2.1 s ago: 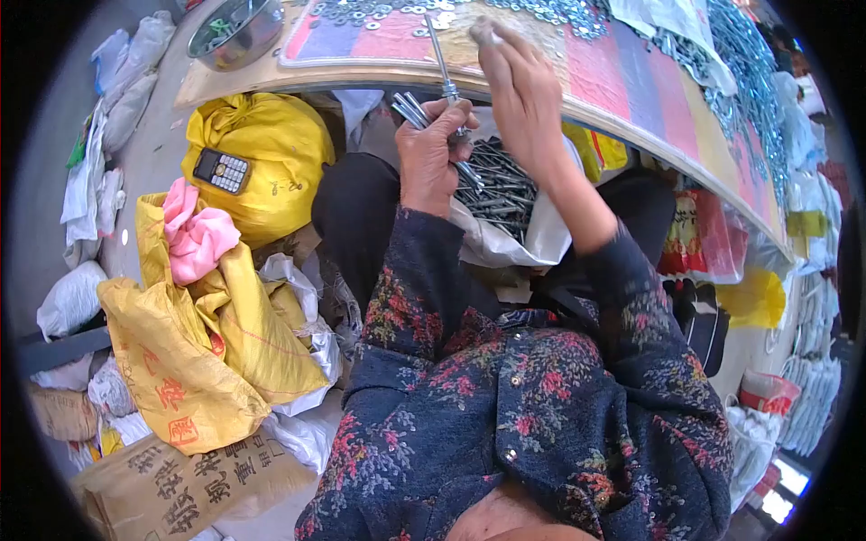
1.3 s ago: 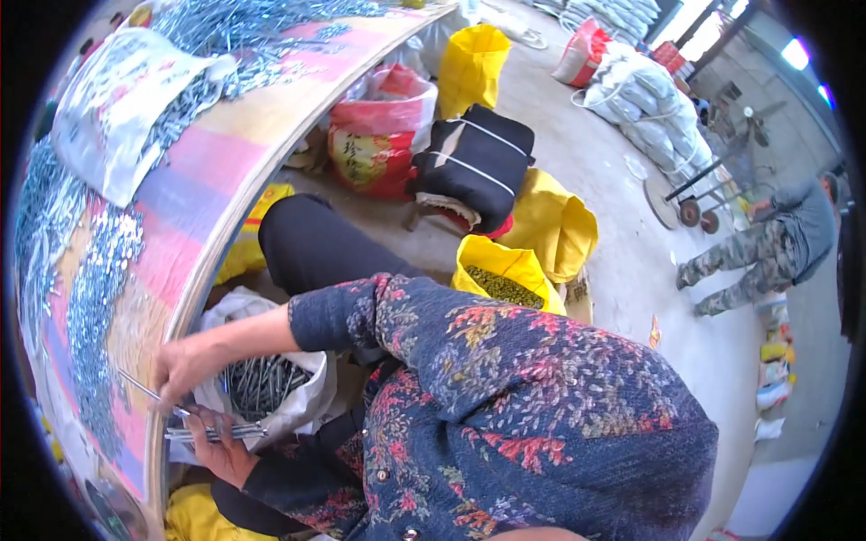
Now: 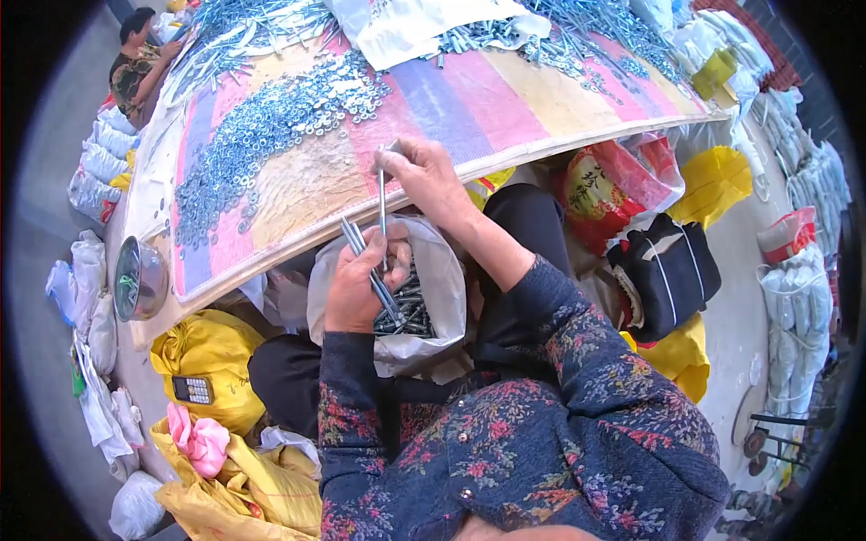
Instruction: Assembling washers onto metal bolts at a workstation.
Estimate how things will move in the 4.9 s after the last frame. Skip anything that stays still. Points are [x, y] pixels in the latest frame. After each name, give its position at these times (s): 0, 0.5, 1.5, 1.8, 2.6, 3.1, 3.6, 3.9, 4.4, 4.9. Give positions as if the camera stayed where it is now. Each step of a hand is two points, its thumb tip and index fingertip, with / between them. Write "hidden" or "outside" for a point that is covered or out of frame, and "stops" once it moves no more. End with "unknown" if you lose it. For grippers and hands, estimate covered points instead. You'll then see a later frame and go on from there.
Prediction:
bunch of long metal bolts: [372, 273] [343, 249] [321, 286] [309, 308] [296, 298] [278, 305] [295, 296] [307, 280] [308, 290] [314, 285]
long metal bolt: [383, 216] [375, 209] [331, 224] [287, 250] [287, 244] [249, 256] [280, 240] [307, 224] [294, 230] [310, 224]
short metal sleeve: hidden hidden [333, 228] [303, 283] hidden hidden hidden hidden hidden hidden
left hand: [376, 233]/[397, 239] [364, 241]/[386, 251] [320, 248]/[339, 246] [281, 267]/[305, 257] [294, 262]/[308, 252] [257, 269]/[270, 259] [287, 255]/[300, 249] [311, 246]/[325, 242] [300, 249]/[315, 243] [319, 247]/[327, 242]
right hand: [376, 164]/[378, 178] [435, 58]/[444, 53] [322, 216]/[323, 212] [287, 259]/[294, 258] [270, 187]/[277, 193] [262, 226]/[261, 223] [278, 160]/[283, 155] [300, 173]/[301, 181] [281, 158]/[291, 150] [295, 170]/[299, 181]

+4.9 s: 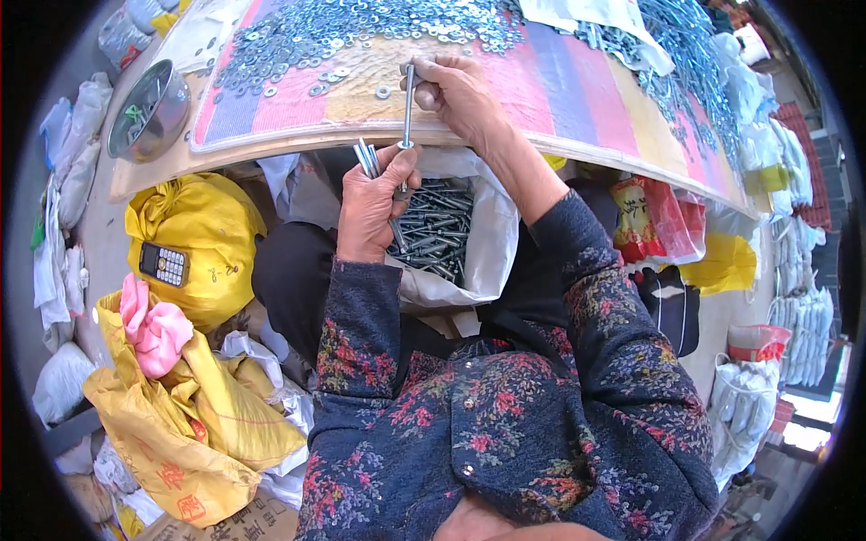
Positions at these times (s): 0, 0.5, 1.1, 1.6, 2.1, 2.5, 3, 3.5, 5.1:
bunch of long metal bolts: [379, 188] [405, 200] [407, 202] [388, 202] [352, 194] [347, 201] [354, 199] [342, 199] [366, 189]
long metal bolt: [407, 122] [435, 143] [438, 135] [422, 142] [356, 122] [342, 125] [359, 123] [338, 123] [388, 123]
left hand: [410, 150]/[413, 149] [436, 172]/[431, 173] [440, 172]/[435, 170] [421, 178]/[417, 175] [373, 151]/[370, 150] [366, 166]/[361, 159] [381, 159]/[377, 155] [365, 160]/[361, 159] [402, 165]/[396, 162]
right hand: [413, 62]/[409, 75] [459, 85]/[456, 84] [496, 48]/[500, 57] [436, 87]/[444, 89] [335, 239]/[296, 219] [353, 191]/[360, 132] [406, 109]/[410, 96] [307, 309]/[292, 281] [365, 221]/[377, 209]

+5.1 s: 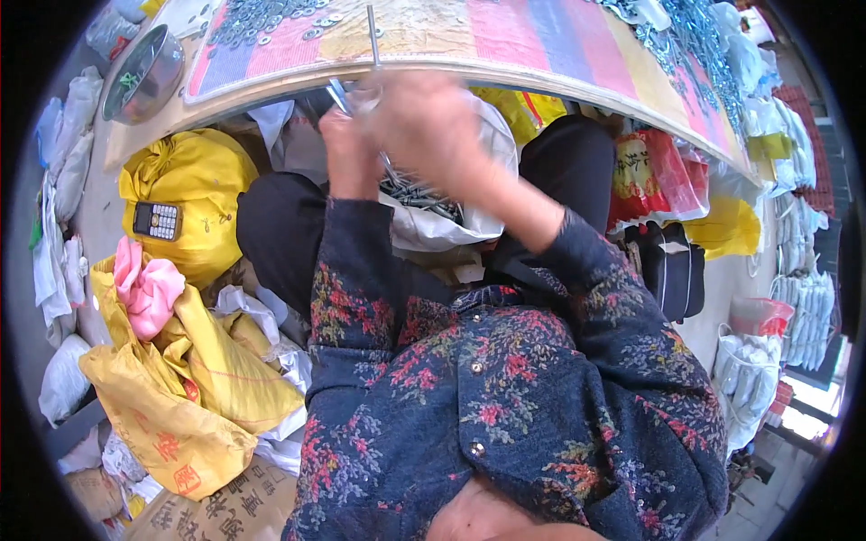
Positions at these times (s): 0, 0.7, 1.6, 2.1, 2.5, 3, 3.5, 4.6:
bunch of long metal bolts: [356, 122] hidden hidden [440, 141] [433, 134] [424, 124] [398, 138] [356, 143]
long metal bolt: hidden hidden hidden [469, 100] [463, 100] [457, 85] [431, 83] [393, 79]
short metal sleeve: hidden hidden hidden hidden hidden [535, 9] [483, 29] [393, 82]
left hand: [391, 96]/[385, 94] [344, 114]/[363, 93] [425, 122]/[423, 103] [453, 112]/[468, 129] [446, 109]/[457, 132] [450, 106]/[463, 117] [426, 107]/[438, 122] [391, 112]/[394, 112]
right hand: [353, 145]/[365, 133] [338, 145]/[353, 115] [432, 90]/[437, 95] [487, 44]/[481, 62] outside/[594, 1] [546, 10]/[529, 5] [493, 25]/[479, 18] [390, 58]/[393, 62]

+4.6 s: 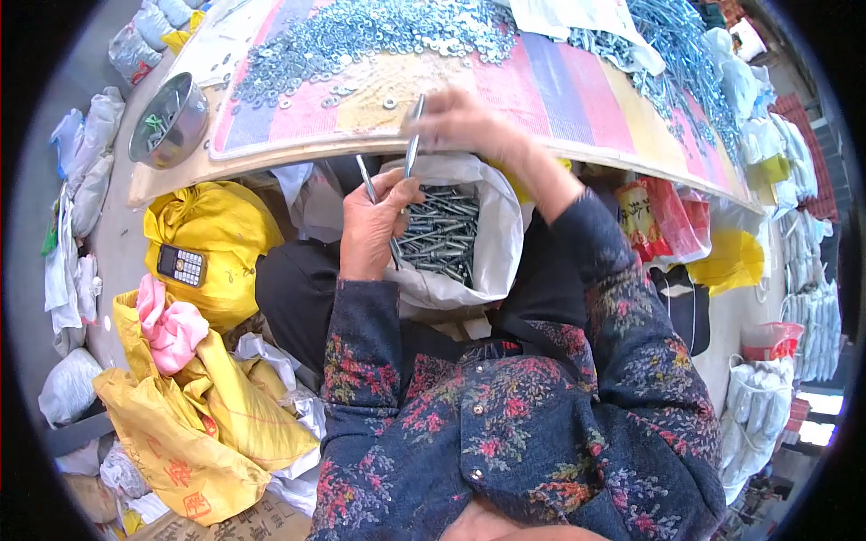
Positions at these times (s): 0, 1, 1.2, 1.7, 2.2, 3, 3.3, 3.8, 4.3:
bunch of long metal bolts: [377, 208] [389, 198] [377, 197] [370, 186] [398, 193] [417, 199] [419, 191] [390, 182] [393, 203]
long metal bolt: [411, 149] [410, 138] [384, 148] [379, 118] [420, 135] [439, 144] [444, 139] [429, 137] [414, 135]
left hand: [410, 181]/[412, 180] [415, 169]/[424, 171] [390, 160]/[404, 163] [390, 150]/[399, 149] [423, 164]/[433, 167] [446, 172]/[442, 172] [442, 167]/[444, 170] [420, 174]/[419, 167] [416, 167]/[419, 165]
right hand: [409, 128]/[411, 130] [411, 81]/[402, 90] [385, 132]/[378, 117] [384, 56]/[384, 53] [426, 78]/[427, 96] [506, 57]/[516, 55] [503, 48]/[510, 49] [472, 103]/[470, 95] [430, 93]/[430, 102]

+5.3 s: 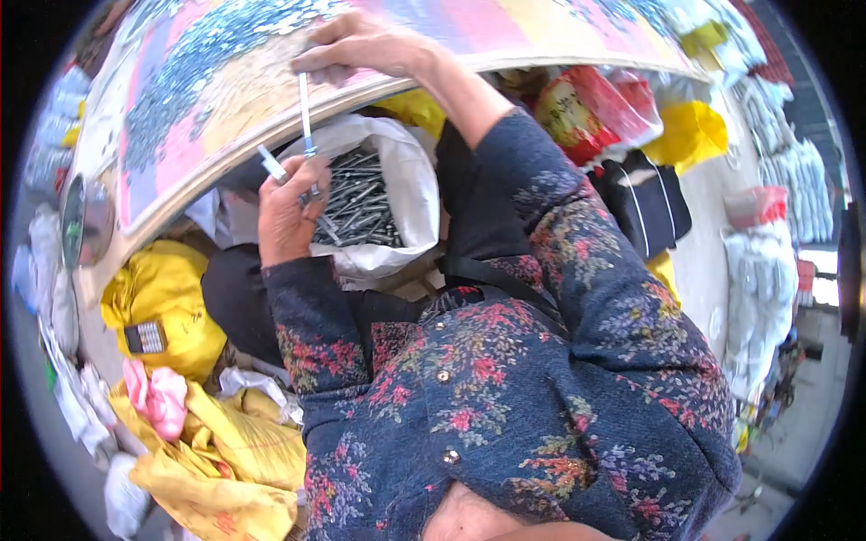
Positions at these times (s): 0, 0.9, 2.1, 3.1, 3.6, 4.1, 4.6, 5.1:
bunch of long metal bolts: [298, 193] [257, 189] [255, 197] [330, 195] [314, 179] [311, 199] [257, 222] [272, 208]
long metal bolt: [307, 124] [237, 125] hidden hidden hidden hidden hidden hidden
long metal bolt: hidden hidden [285, 173] [340, 134] [332, 125] [325, 134] [233, 161] [256, 140]
short metal sleeve: hidden hidden hidden hidden outside [328, 108] hidden hidden
left hand: [312, 161]/[320, 160] [273, 158]/[272, 155] [287, 187]/[275, 170] [333, 162]/[352, 175] [333, 154]/[351, 154] [325, 159]/[342, 164] [248, 174]/[263, 163] [270, 162]/[281, 154]
right hand: [296, 69]/[306, 72] [264, 202]/[252, 172] [313, 171]/[318, 154] outside outside/[407, 5] [318, 95]/[320, 96] [211, 98]/[219, 88] [238, 87]/[242, 98]

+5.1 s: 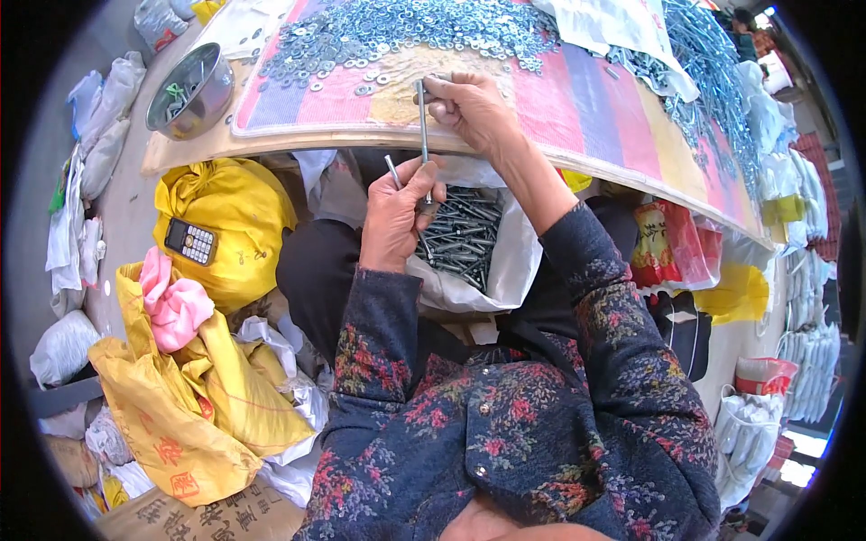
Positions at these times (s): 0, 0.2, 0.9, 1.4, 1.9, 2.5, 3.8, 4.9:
bunch of long metal bolts: [407, 203] [412, 191] [381, 181] [358, 174] [436, 201] [445, 204] [403, 176] [357, 174]
long metal bolt: [425, 135] [434, 135] [406, 111] [437, 125] [468, 139] [476, 146] [425, 134] hidden
left hand: [431, 163]/[439, 161] [436, 158]/[448, 162] [430, 131]/[435, 134] [398, 158]/[404, 151] [469, 173]/[476, 176] [476, 176]/[475, 177] [434, 160]/[433, 159] [375, 176]/[394, 169]
right hand: [427, 76]/[424, 88] [442, 79]/[442, 81] [422, 21]/[433, 11] [396, 41]/[398, 35] [484, 90]/[481, 106] [541, 64]/[545, 60] [445, 150]/[437, 136] [367, 236]/[375, 195]

